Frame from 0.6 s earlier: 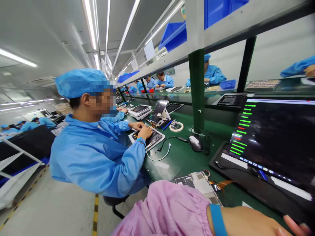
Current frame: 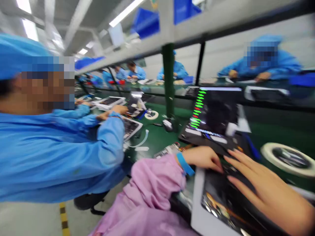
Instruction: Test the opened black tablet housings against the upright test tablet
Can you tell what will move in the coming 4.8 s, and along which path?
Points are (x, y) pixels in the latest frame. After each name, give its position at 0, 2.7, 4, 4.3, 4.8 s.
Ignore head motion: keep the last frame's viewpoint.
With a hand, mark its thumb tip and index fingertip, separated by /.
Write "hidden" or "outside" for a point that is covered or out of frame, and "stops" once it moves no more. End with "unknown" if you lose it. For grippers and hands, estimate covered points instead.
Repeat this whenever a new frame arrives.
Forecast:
opened black tablet housing: (234, 206) (228, 200) (260, 214) (257, 214) (258, 218)
left hand: (225, 174)/(223, 176) (233, 188)/(230, 184) (230, 187)/(234, 192) (228, 183)/(230, 188) (228, 184)/(231, 189)
right hand: (232, 178)/(223, 162) (234, 183)/(236, 186) (243, 196)/(241, 194) (237, 192)/(239, 193) (235, 191)/(238, 193)

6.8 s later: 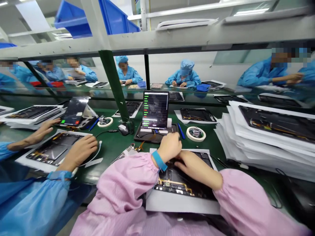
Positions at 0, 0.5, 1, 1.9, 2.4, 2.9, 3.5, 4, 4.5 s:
opened black tablet housing: (183, 176) (177, 173) (179, 179) (178, 183) (180, 182) (181, 183) (174, 181) (174, 180) (184, 179)
thin black test cable with plug: (222, 163) (222, 163) (221, 169) (219, 181) (212, 180) (225, 182) (215, 184) (211, 181) (215, 177)
left hand: (178, 140)/(178, 138) (185, 155)/(184, 153) (186, 155)/(182, 153) (189, 158)/(182, 157) (189, 157)/(183, 157) (189, 158)/(182, 157) (188, 158)/(180, 159) (188, 157)/(181, 159) (187, 162)/(185, 152)
right hand: (176, 163)/(176, 162) (190, 190)/(190, 189) (222, 162)/(218, 161) (217, 180)/(215, 180) (213, 183)/(209, 184) (221, 179)/(218, 178) (217, 183)/(213, 179) (213, 182)/(210, 177) (216, 180)/(212, 173)

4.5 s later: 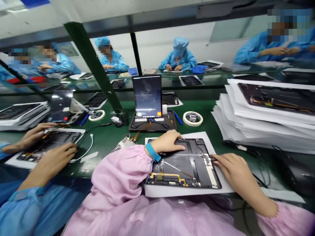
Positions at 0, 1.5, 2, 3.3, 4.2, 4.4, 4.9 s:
opened black tablet housing: (183, 164) (183, 163) (183, 163) (183, 163) (177, 167) stops
left hand: (185, 148)/(183, 138) (140, 114)/(136, 115) (140, 111)/(135, 109) (174, 125)/(171, 121) (189, 141)/(181, 145) stops
right hand: (215, 162)/(211, 156) (214, 163)/(212, 157) (213, 163)/(211, 157) (215, 164)/(211, 153) (219, 161)/(212, 148) (219, 150)/(215, 138) (203, 130)/(201, 121)

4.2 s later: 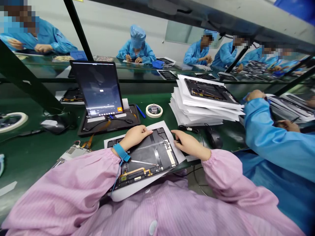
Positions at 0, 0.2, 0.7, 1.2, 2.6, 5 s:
right hand: (177, 142)/(171, 132) (176, 133)/(173, 124) (164, 118)/(162, 110) (177, 140)/(176, 143) (184, 141)/(181, 134) (205, 136)/(200, 129)

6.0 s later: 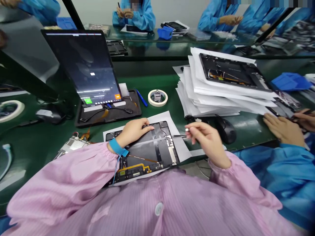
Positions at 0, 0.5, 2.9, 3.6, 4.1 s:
opened black tablet housing: (144, 151) (144, 150) (150, 148) (145, 152) (144, 148)
black USB adapter cable: (183, 136) (200, 138) (200, 138) hidden hidden
left hand: (154, 127)/(148, 128) (154, 127)/(148, 127) (156, 126)/(150, 125) (154, 127)/(149, 127) (148, 118)/(146, 114)
right hand: (193, 127)/(188, 126) (174, 138)/(173, 134) unknown

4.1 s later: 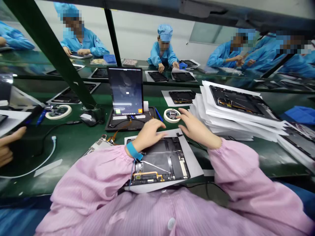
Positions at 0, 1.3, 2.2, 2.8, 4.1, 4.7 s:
blue pen: (159, 115) hidden (195, 141) (196, 144) (159, 122) (159, 122)
left hand: (165, 131)/(163, 128) (118, 111)/(116, 111) (148, 154)/(144, 151) (144, 156)/(140, 151) (140, 153)/(139, 155) (140, 153)/(139, 155)
right hand: (180, 126)/(175, 120) (152, 108)/(155, 107) (182, 137)/(181, 137) (180, 143)/(183, 144) (170, 108)/(167, 106) (168, 108)/(166, 105)

